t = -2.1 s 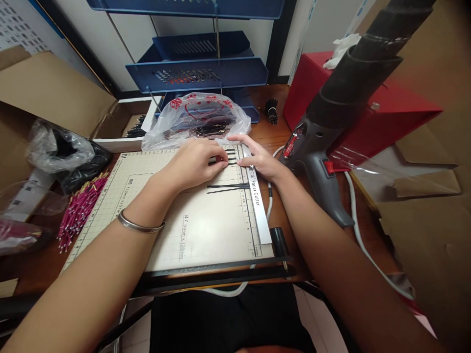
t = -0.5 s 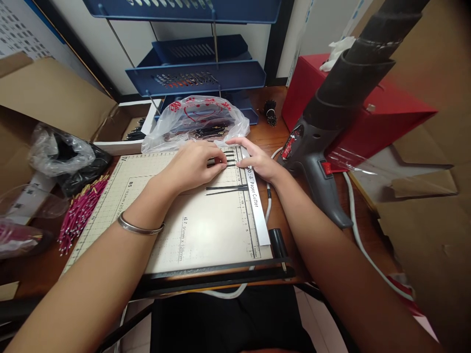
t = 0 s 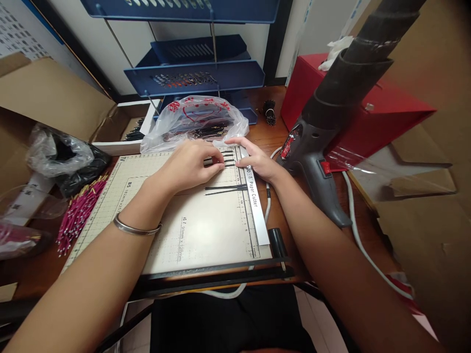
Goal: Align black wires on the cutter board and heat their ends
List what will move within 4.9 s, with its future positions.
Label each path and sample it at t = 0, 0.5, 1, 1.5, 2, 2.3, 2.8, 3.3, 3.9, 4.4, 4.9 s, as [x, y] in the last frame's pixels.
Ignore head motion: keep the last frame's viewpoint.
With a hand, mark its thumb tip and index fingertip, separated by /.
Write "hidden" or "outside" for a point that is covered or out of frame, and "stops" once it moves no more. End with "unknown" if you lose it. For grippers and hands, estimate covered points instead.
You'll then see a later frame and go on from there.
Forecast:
short black wire: [224, 187] [224, 187] [224, 187] [224, 187] [232, 186] [231, 184] [221, 172] stops
left hand: [223, 165]/[221, 168] [223, 165]/[222, 168] [223, 165]/[222, 168] [227, 162]/[224, 166] [234, 183]/[235, 189] [231, 181]/[232, 188] [222, 171]/[224, 175] stops

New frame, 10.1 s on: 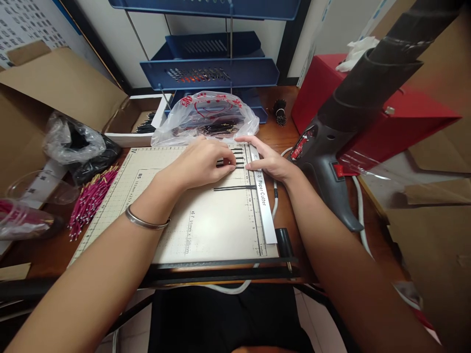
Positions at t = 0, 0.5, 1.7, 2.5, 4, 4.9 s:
short black wire: [233, 186] [233, 186] [233, 186] [233, 186] [230, 178] [228, 176]
left hand: [231, 167]/[232, 171] [233, 167]/[232, 171] [233, 167]/[232, 171] [242, 172]/[239, 176] [234, 176]/[233, 181] [234, 175]/[232, 180]
right hand: [245, 170]/[234, 142] [244, 170]/[234, 142] [245, 170]/[234, 143] [248, 161]/[242, 140] [246, 174]/[252, 134] [236, 173]/[251, 133]

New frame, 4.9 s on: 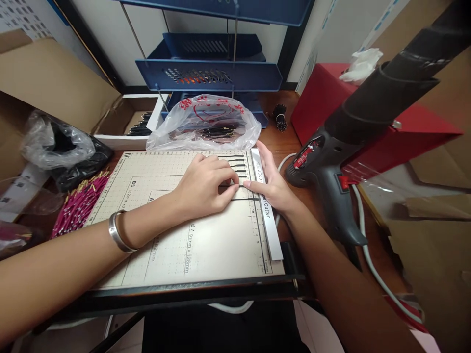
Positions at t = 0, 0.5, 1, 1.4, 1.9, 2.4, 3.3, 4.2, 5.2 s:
right hand: [239, 181]/[254, 138] [250, 175]/[256, 139] [249, 181]/[251, 144] [246, 180]/[252, 143] [241, 178]/[253, 141] [246, 181]/[251, 141] [241, 183]/[253, 141] [245, 181]/[253, 142] [246, 182]/[253, 142]

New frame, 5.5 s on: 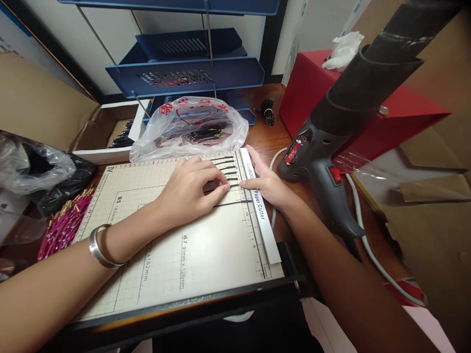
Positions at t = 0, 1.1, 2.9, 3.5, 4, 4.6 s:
left hand: [227, 186]/[224, 190] [225, 186]/[222, 189] outside unknown

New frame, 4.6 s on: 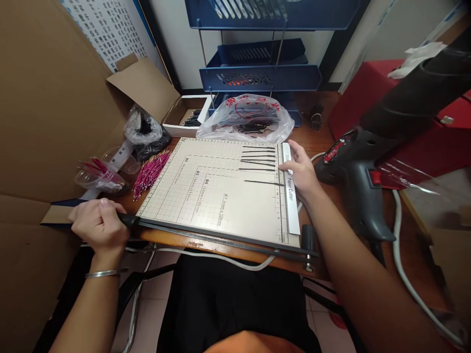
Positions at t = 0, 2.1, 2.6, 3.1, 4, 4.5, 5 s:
left hand: [108, 202]/[124, 217] [216, 240]/[222, 205] [192, 232]/[186, 205] [192, 232]/[187, 204] [189, 231]/[189, 210] unknown
right hand: [279, 165]/[287, 141] [294, 159]/[292, 144] [293, 268]/[295, 213] [294, 261]/[297, 219] [295, 262]/[301, 221] [295, 261]/[300, 221] [295, 163]/[298, 136]

